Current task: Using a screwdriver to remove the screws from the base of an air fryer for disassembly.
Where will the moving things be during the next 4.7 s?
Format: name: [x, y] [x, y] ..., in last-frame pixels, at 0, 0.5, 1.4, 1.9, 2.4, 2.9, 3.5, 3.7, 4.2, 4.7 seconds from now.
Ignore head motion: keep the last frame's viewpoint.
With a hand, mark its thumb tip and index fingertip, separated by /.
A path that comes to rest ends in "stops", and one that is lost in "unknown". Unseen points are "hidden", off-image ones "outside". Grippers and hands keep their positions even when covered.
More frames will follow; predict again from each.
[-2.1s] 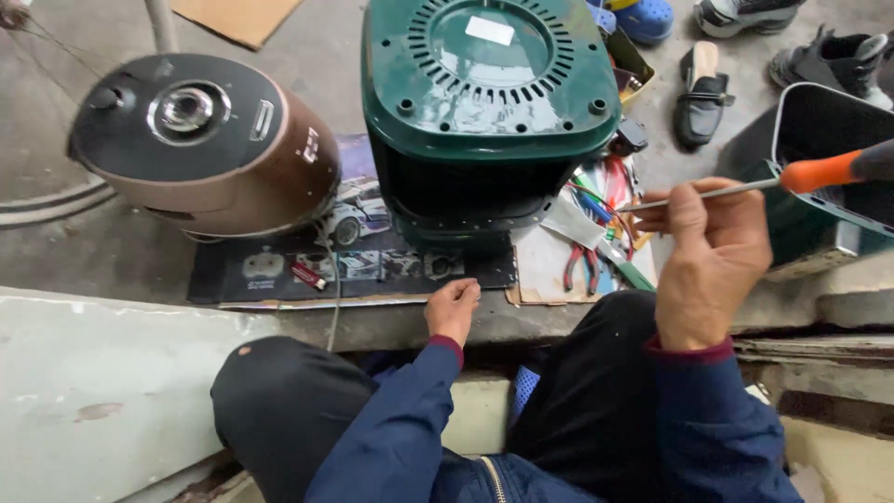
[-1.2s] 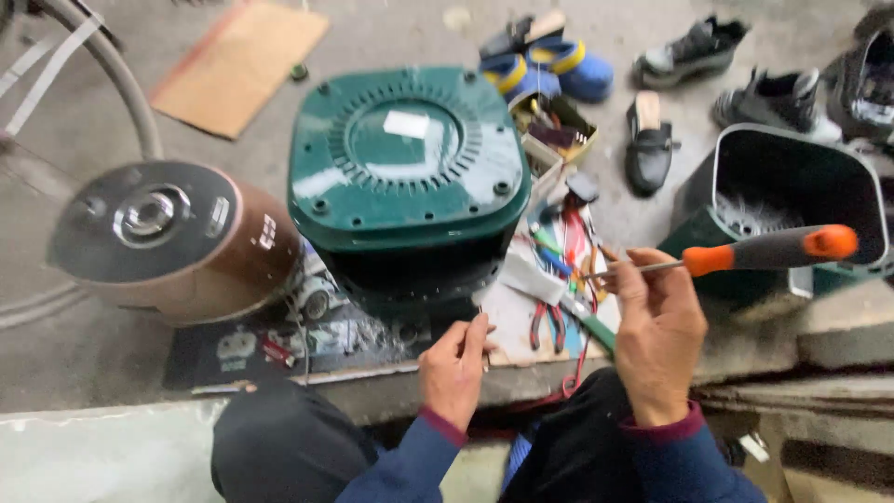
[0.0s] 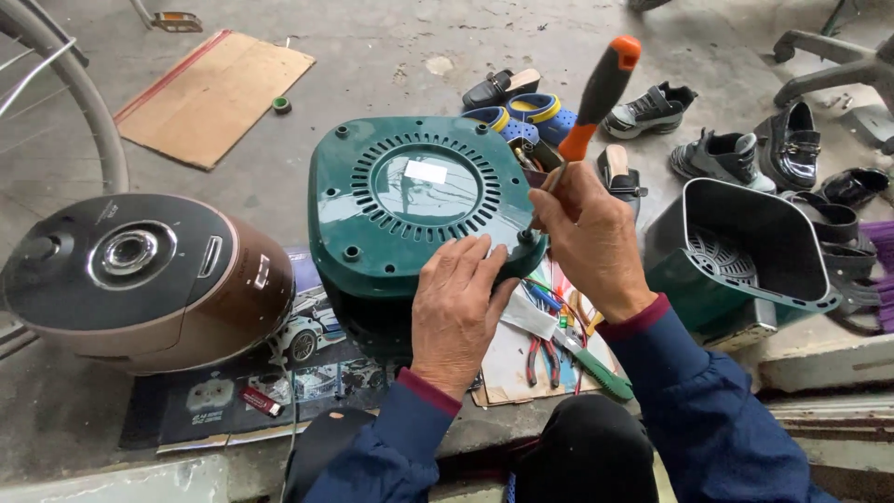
orange and black screwdriver: [573, 147] [570, 162] [570, 152] [575, 156] [597, 119] [600, 134] [610, 131] [604, 134] [597, 129] [583, 145]
left hand: [522, 278]/[504, 247] [520, 278]/[502, 248] [519, 280]/[503, 248] [524, 280]/[507, 248] [642, 105]/[588, 24] [663, 112]/[638, 69] [663, 89]/[667, 28] [683, 99]/[629, 59] [669, 103]/[630, 70] [667, 104]/[640, 69]
right hand: [536, 194]/[538, 186] [540, 202]/[534, 191] [538, 198]/[531, 193] [541, 201]/[535, 196] [564, 212]/[567, 224] [561, 219]/[559, 217] [561, 221]/[553, 220] [565, 222]/[574, 237] [546, 230]/[548, 220] [525, 225]/[533, 221]

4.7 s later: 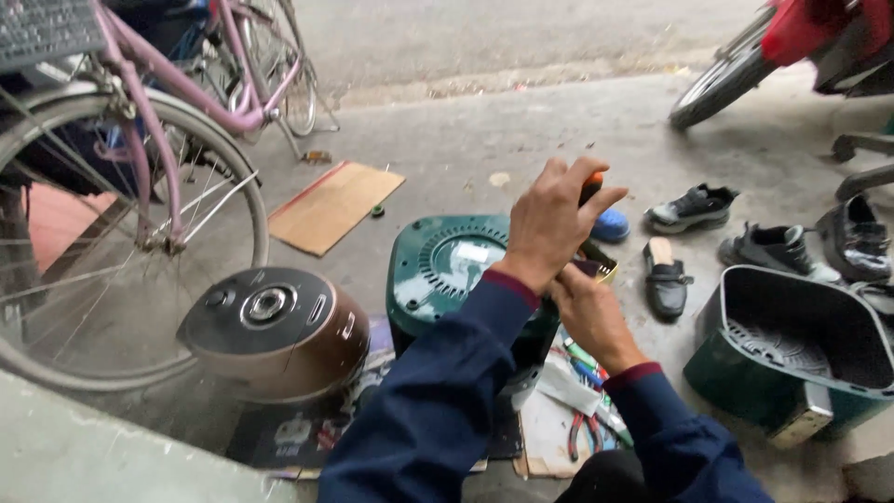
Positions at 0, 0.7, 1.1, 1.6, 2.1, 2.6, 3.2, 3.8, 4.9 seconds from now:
orange and black screwdriver: [576, 224] [563, 239] [564, 236] [585, 230] [607, 224] [579, 232] [567, 231] [566, 227] [569, 220]
left hand: [623, 194]/[605, 172] [602, 191]/[599, 160] [605, 190]/[600, 165] [615, 189]/[616, 158] [629, 180]/[626, 143] [577, 190]/[577, 160] [552, 296]/[548, 294] [549, 294]/[547, 293] [549, 314]/[540, 289]
right hand: [539, 285]/[547, 283] [534, 288]/[538, 286] [538, 287]/[540, 285] [564, 303]/[566, 300] [568, 290]/[581, 286] [562, 258]/[556, 254] [550, 259]/[541, 247] [547, 265]/[539, 254] [549, 258]/[545, 255]

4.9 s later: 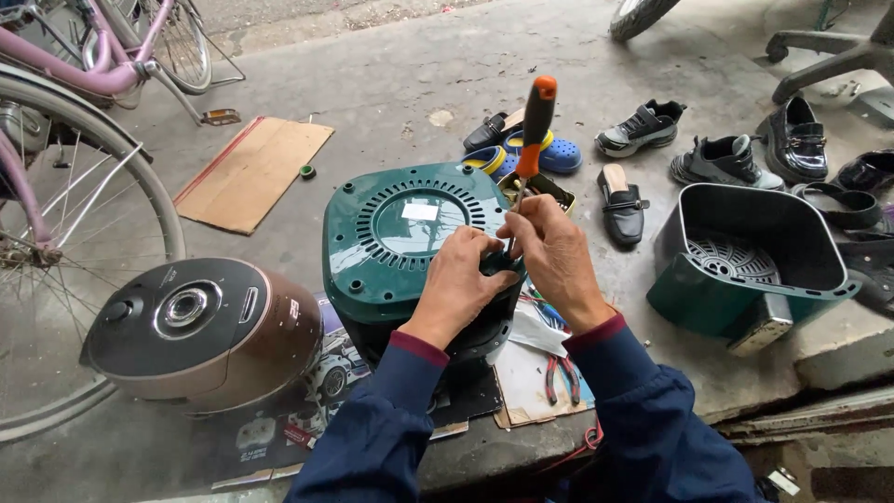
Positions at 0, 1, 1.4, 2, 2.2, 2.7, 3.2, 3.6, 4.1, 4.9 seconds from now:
orange and black screwdriver: [527, 168] [558, 161] [585, 159] [571, 359] [548, 381] [555, 371] [576, 367] [576, 366] [570, 364] [568, 367]
small metal screw: hidden hidden [514, 249] [483, 411] [473, 426] [471, 423] [463, 418] [465, 421] [472, 420] [477, 419]
left hand: [515, 278]/[502, 250] [518, 275]/[502, 245] [515, 257]/[513, 246] [487, 424]/[478, 410] [473, 444]/[468, 428] [461, 427]/[471, 415] [453, 426]/[469, 414] [453, 428]/[469, 418] [463, 430]/[471, 413] [468, 430]/[474, 413]
right hand: [508, 217]/[504, 214] [528, 214]/[517, 186] [541, 211]/[530, 184] [532, 384]/[526, 374] [516, 401]/[510, 394] [515, 393]/[517, 387] [535, 386]/[539, 379] [535, 386]/[539, 379] [520, 390]/[527, 381] [513, 398]/[519, 388]

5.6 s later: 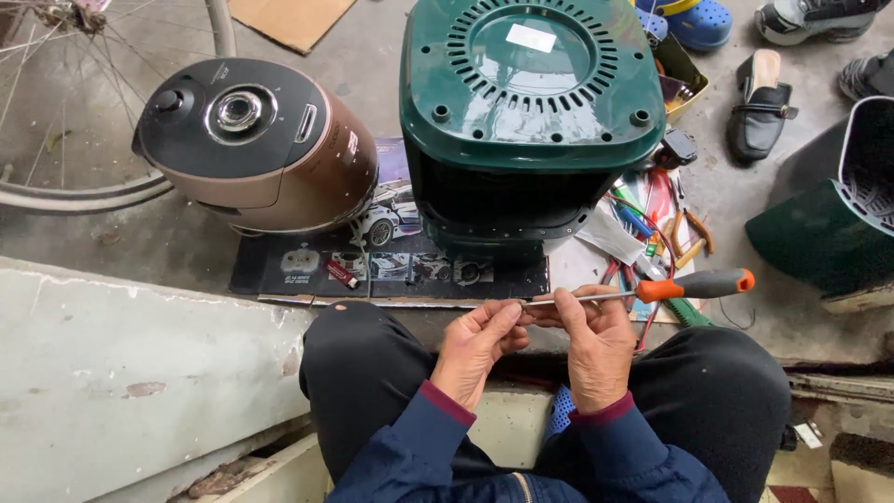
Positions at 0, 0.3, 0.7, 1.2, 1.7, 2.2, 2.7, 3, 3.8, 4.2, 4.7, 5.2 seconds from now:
orange and black screwdriver: [645, 292] [643, 298] [642, 297] [645, 297] [645, 296] [653, 277] [648, 173] outside outside outside outside outside
left hand: [514, 312]/[519, 307] [510, 309]/[516, 313] [505, 311]/[515, 313] [510, 317]/[519, 309] [511, 319]/[520, 315] [496, 308]/[514, 312] [476, 224]/[488, 246] [385, 101]/[397, 129] [401, 129]/[403, 94] [404, 129]/[407, 95] [409, 131]/[406, 95] [411, 132]/[406, 96]
right hand: [564, 294]/[576, 295] [557, 297]/[567, 298] [558, 306]/[567, 299] [560, 307]/[570, 301] [560, 308]/[568, 300] [544, 297]/[546, 293] [518, 212]/[520, 207] [451, 31]/[459, 46] [446, 52]/[455, 64] [449, 55]/[453, 62] [415, 61]/[418, 70] [411, 69]/[423, 91]

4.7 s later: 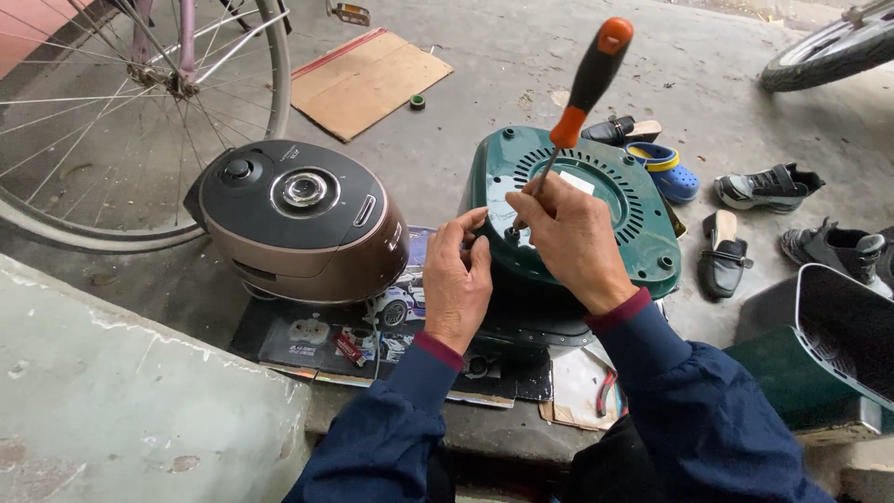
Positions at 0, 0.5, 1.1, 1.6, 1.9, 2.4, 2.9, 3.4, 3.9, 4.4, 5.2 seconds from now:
orange and black screwdriver: [564, 134] [564, 151] [570, 149] [571, 142] [558, 143] [567, 144] [540, 156] [538, 162] [552, 163] stops
left hand: [483, 243]/[487, 212] [485, 243]/[486, 213] [488, 244]/[491, 214] [498, 241]/[506, 228] [528, 232]/[513, 228] [534, 228]/[523, 220] [527, 231]/[518, 228] [522, 226]/[511, 225] [525, 230]/[516, 225] [516, 234]/[510, 227] [511, 238]/[507, 226]
right hand: [515, 196]/[512, 201] [510, 201]/[515, 219] [510, 201]/[520, 230] [513, 204]/[523, 225] [506, 200]/[516, 223] [532, 187]/[532, 191] [512, 195]/[523, 201] [513, 199]/[526, 208] [591, 100]/[571, 72] [558, 92]/[562, 38] [556, 122]/[554, 81]

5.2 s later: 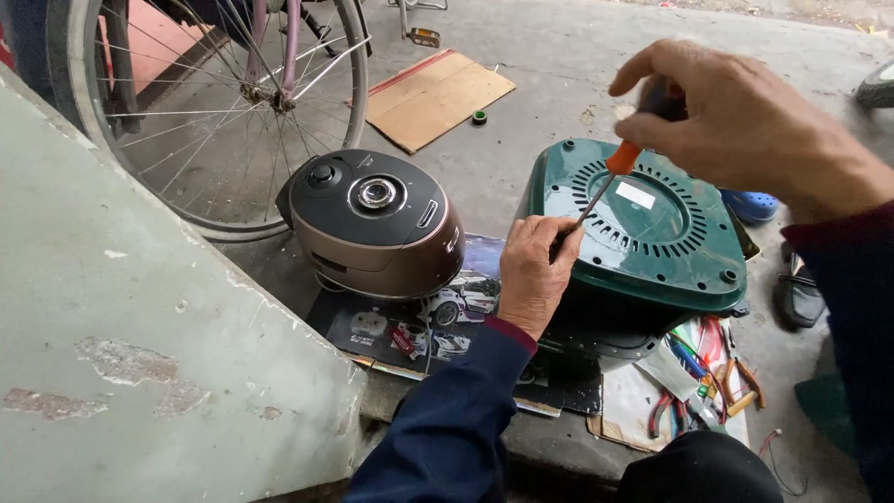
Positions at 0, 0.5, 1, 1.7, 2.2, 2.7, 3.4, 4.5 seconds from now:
right hand: [628, 126]/[627, 88] [618, 139]/[625, 86] [605, 107]/[640, 88] [601, 110]/[635, 80] [626, 127]/[627, 85] [616, 105]/[653, 88] [618, 134]/[649, 99] [612, 136]/[627, 152]

